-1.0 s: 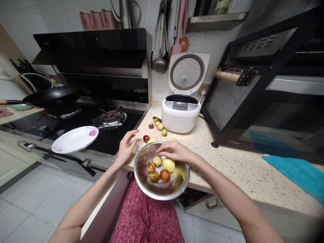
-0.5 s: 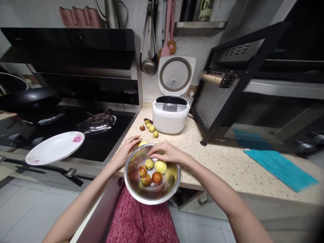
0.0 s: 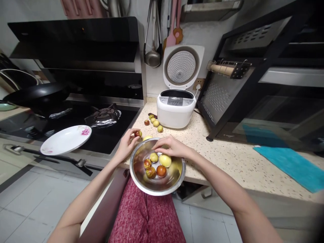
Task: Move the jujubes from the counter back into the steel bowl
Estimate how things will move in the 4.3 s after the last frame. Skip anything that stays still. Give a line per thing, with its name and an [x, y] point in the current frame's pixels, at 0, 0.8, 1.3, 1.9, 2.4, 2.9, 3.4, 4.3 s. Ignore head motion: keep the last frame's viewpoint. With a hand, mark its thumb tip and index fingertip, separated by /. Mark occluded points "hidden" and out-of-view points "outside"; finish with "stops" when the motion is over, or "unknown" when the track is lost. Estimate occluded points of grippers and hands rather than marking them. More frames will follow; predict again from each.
red and yellow jujube: [138, 134] [146, 154] stops
yellow jujube with brown patch: [160, 129] [160, 129] [160, 129] [158, 129] [159, 130] [159, 130] [160, 131] [154, 149]
large yellow jujube: [147, 138] [147, 138] [147, 138] [147, 138] [147, 138] [147, 138] [147, 138] [141, 135]
left hand: [139, 136]/[140, 132] [141, 150]/[146, 151] [142, 150]/[149, 150] [132, 143]/[150, 137] [130, 140]/[147, 135] [125, 148]/[148, 140] [133, 147]/[151, 144] [137, 139]/[144, 132]
right hand: [155, 151]/[151, 152] [154, 151]/[151, 152] [161, 135]/[157, 136] [162, 135]/[156, 128] [163, 135]/[157, 127] [163, 135]/[157, 132] [160, 137]/[156, 130] [156, 149]/[149, 148]

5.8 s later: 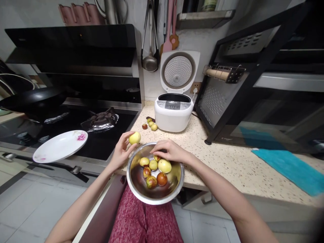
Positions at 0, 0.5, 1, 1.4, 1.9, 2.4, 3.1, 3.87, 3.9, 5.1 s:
small yellow-green jujube: [154, 127] [154, 127] [152, 125] [151, 124] [158, 130] [153, 155] [148, 157] stops
left hand: [136, 144]/[135, 134] [137, 143]/[136, 134] [136, 142]/[139, 135] [132, 161]/[148, 150] [130, 163]/[149, 152] [129, 162]/[147, 154] stops
right hand: [153, 154]/[150, 155] [158, 142]/[153, 143] [154, 132]/[147, 128] [153, 132]/[148, 130] [159, 136]/[153, 129] [155, 159]/[147, 153] [154, 160]/[148, 158] [153, 132]/[146, 124] stops

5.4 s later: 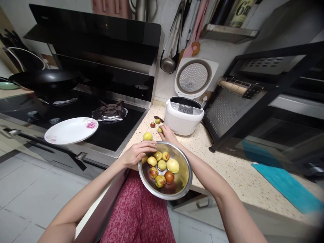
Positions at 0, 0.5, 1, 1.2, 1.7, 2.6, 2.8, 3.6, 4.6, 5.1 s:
round yellow-green jujube: [160, 130] [170, 134] [162, 158] [162, 160] [163, 169] stops
small green jujube: [158, 122] [158, 122] [158, 122] [158, 122] [158, 122] hidden hidden [174, 136] [165, 157] [165, 157]
left hand: [144, 156]/[157, 152] [144, 156]/[157, 152] [143, 156]/[157, 153] [144, 156]/[157, 152] [143, 156]/[157, 152] [145, 156]/[158, 153] [145, 156]/[157, 153] [144, 154]/[157, 153] [145, 151]/[157, 150] [141, 136]/[148, 133]
right hand: [160, 132]/[157, 128] [171, 138]/[167, 131] [166, 165]/[159, 157] [167, 167]/[160, 160] [166, 163]/[160, 160] [157, 124]/[154, 120] [158, 125]/[155, 124] [174, 142]/[174, 135] [168, 135]/[163, 134] [153, 127]/[149, 125]

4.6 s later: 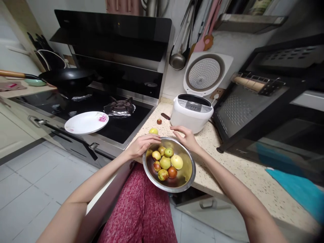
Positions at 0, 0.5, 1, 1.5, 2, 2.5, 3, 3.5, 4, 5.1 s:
large yellow jujube: [153, 132] [153, 132] [154, 132] [154, 132] [154, 133] [152, 131] [153, 143] [153, 149] [153, 159] [152, 158]
small dark red jujube: [159, 122] [159, 122] [163, 146] [164, 154] [172, 163] stops
left hand: [150, 145]/[162, 144] [146, 130]/[154, 128] [149, 134]/[156, 131] [150, 133]/[156, 130] [155, 141]/[160, 130] [154, 135]/[157, 129] [153, 149]/[159, 140] [152, 153]/[159, 145] [151, 161]/[157, 159] [152, 162]/[162, 153]
right hand: [173, 132]/[169, 130] [159, 124]/[155, 121] [165, 151]/[161, 142] [167, 156]/[162, 154] [169, 147]/[167, 149] [169, 149]/[166, 151] [170, 148]/[166, 150] [170, 148]/[166, 150] [169, 148]/[166, 150] [168, 156]/[163, 150]

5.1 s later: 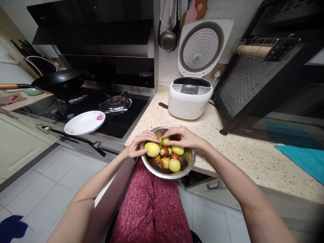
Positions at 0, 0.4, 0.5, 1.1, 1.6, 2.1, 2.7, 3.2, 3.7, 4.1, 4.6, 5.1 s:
steel bowl: [168, 153] [168, 153] [168, 153] [167, 154] [168, 154] [168, 153] [172, 146] [171, 136] [172, 133] [176, 126] [166, 119] [164, 116]
large yellow jujube: [152, 149] [152, 150] [153, 150] [154, 147] [156, 145] [156, 142] [160, 139] [160, 134] [160, 131] [164, 127] hidden hidden
round yellow-green jujube: [174, 165] [174, 165] [174, 165] [174, 165] [174, 165] [172, 163] [177, 157] [179, 144] [179, 141] [179, 133] hidden hidden
small green jujube: [166, 142] [166, 142] [166, 142] [166, 142] [166, 142] [167, 143] [170, 139] [169, 130] [170, 128] hidden hidden hidden
small dark red jujube: [164, 152] [164, 152] [164, 152] [164, 152] [164, 152] [169, 152] [173, 147] [173, 137] [174, 134] [174, 126] hidden hidden
large pale yellow jujube: [178, 150] [178, 150] [178, 150] [178, 150] [178, 150] [179, 147] [181, 142] [178, 131] [180, 128] [183, 121] [169, 117] [166, 114]
round red-brown jujube: [175, 157] [175, 157] [175, 157] [175, 157] [175, 157] [181, 158] [185, 152] [184, 138] [185, 135] [186, 127] hidden hidden
mottled yellow-brown jujube: [165, 163] [165, 163] [165, 163] [165, 163] [165, 163] [163, 163] [168, 156] [170, 146] [171, 143] [173, 136] hidden hidden
mottled red-orange jujube: [156, 159] [156, 159] [156, 159] [156, 159] [156, 159] [154, 156] [159, 151] [162, 144] [163, 141] [165, 135] hidden hidden
left hand: [150, 153]/[159, 143] [146, 150]/[153, 148] [143, 154]/[154, 149] [142, 153]/[154, 144] [143, 154]/[159, 146] [146, 168]/[160, 149] [157, 154]/[162, 139] [159, 151]/[161, 131] [159, 130]/[161, 120] [164, 130]/[164, 116] [164, 131]/[159, 113] [162, 129]/[156, 114]
right hand: [166, 145]/[161, 140] [165, 147]/[154, 146] [163, 148]/[153, 148] [162, 147]/[159, 150] [168, 129]/[168, 137] [171, 123]/[170, 131] [175, 122]/[174, 127] [183, 121]/[183, 123] [183, 120]/[191, 128] [187, 111]/[192, 118] [173, 105]/[178, 110] [171, 102]/[175, 106]

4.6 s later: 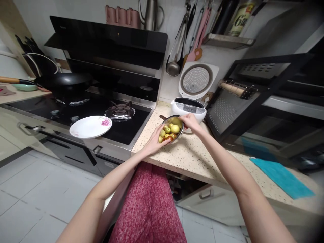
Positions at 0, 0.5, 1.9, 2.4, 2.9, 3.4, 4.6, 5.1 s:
steel bowl: [172, 130] [170, 127] [179, 127] [183, 132] [194, 137] [189, 159] [180, 158] [181, 158]
large pale yellow jujube: [175, 128] [174, 126] [172, 133] [173, 138] [177, 134] stops
left hand: [171, 140]/[165, 124] [168, 138]/[162, 125] [168, 143]/[162, 127] [171, 151]/[173, 134] [169, 145]/[172, 137] [166, 140]/[170, 131] [162, 148]/[171, 150] [160, 147]/[168, 150]
right hand: [178, 119]/[182, 123] [177, 116]/[181, 120] [181, 114]/[181, 119] [187, 117]/[188, 124] [204, 124]/[213, 133] [204, 143]/[213, 156] [206, 142]/[204, 144] [173, 148]/[169, 146]

